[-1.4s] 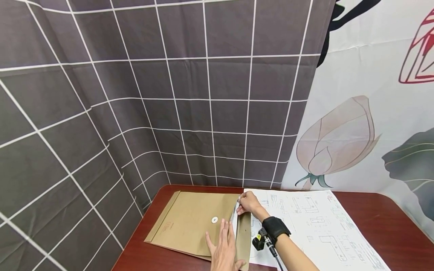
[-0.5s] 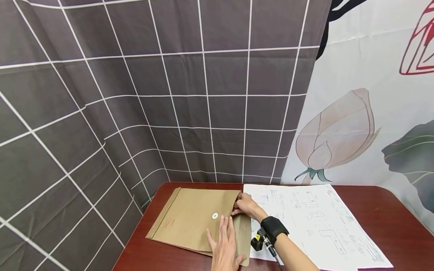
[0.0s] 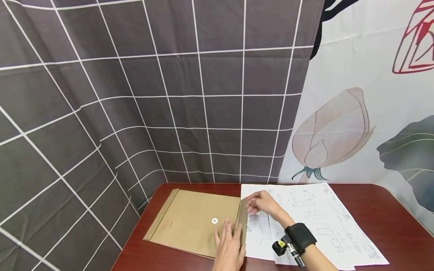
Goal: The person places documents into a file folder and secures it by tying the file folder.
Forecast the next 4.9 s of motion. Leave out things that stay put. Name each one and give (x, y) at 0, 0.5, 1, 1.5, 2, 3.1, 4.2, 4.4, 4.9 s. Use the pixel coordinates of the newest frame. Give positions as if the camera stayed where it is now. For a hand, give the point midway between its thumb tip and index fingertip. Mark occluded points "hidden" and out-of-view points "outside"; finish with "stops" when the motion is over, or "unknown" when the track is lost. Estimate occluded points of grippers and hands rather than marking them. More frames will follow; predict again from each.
white sheet with L-shaped drawing: (324, 222) (324, 222) (324, 222) (324, 222) (324, 222) (320, 218) (313, 206) (306, 206) (282, 207)
left hand: (246, 237) (270, 232) (288, 224) (292, 221) (295, 222) (300, 222) (292, 212) (285, 211) (264, 214)
right hand: (252, 202) (298, 190) (339, 200) (362, 221) (359, 218) (354, 219) (348, 205) (342, 204) (321, 204)

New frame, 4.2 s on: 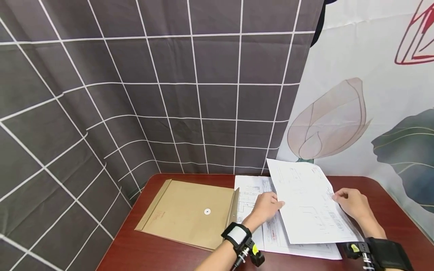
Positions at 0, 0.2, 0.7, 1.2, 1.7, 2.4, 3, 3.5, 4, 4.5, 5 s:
white sheet with L-shaped drawing: (307, 201) (301, 200) (281, 202) (266, 207) (259, 210) (259, 222) (257, 218) (251, 214) (249, 214) (250, 215) (256, 213)
left hand: (285, 205) (278, 204) (258, 207) (244, 217) (235, 221) (215, 212) (210, 218) (206, 218) (204, 219) stops
right hand: (340, 198) (335, 198) (314, 197) (296, 197) (287, 195) (282, 201) (285, 189) (303, 179) (300, 189) (300, 187) (303, 184)

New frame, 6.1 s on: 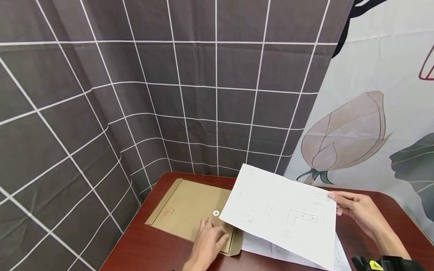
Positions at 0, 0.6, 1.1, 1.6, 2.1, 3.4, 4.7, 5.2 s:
white sheet with L-shaped drawing: (282, 213) (283, 215) (289, 214) (296, 217) (288, 222) (267, 221) (251, 217) (247, 216)
left hand: (230, 237) (241, 249) (241, 243) (238, 237) stops
right hand: (332, 196) (333, 199) (341, 202) (352, 208) (340, 212) (311, 205) (291, 197) (286, 196)

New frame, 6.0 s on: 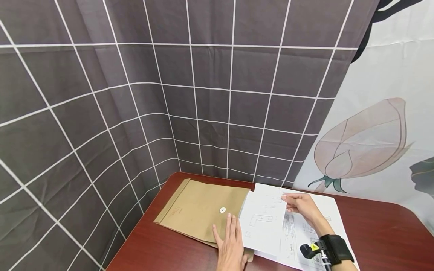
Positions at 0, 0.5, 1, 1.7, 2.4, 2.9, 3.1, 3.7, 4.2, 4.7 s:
right hand: (286, 198) (281, 196) (281, 205) (280, 209) (278, 207) (273, 205) (270, 205) (269, 206) (268, 206) (264, 204)

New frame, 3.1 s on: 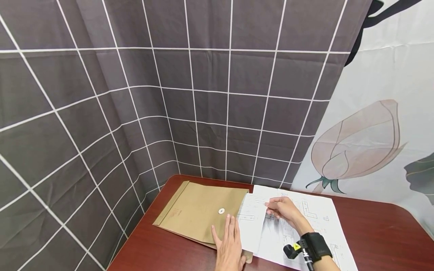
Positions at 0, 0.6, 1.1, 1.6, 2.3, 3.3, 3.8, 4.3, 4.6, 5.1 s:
right hand: (269, 205) (268, 206) (266, 206) (263, 204) (258, 201) (252, 201) (250, 202) (250, 204) (248, 206) (246, 208)

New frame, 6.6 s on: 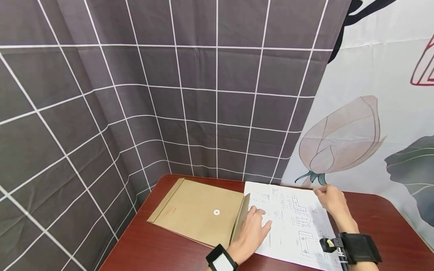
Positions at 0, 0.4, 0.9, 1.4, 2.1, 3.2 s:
white sheet with technical drawings: (302, 226) (302, 226) (302, 226) (302, 224) (304, 223) (291, 216)
left hand: (271, 219) (275, 218) (275, 219) (276, 221) (280, 224) (271, 219)
right hand: (322, 192) (331, 210) (331, 227) (330, 226) unknown

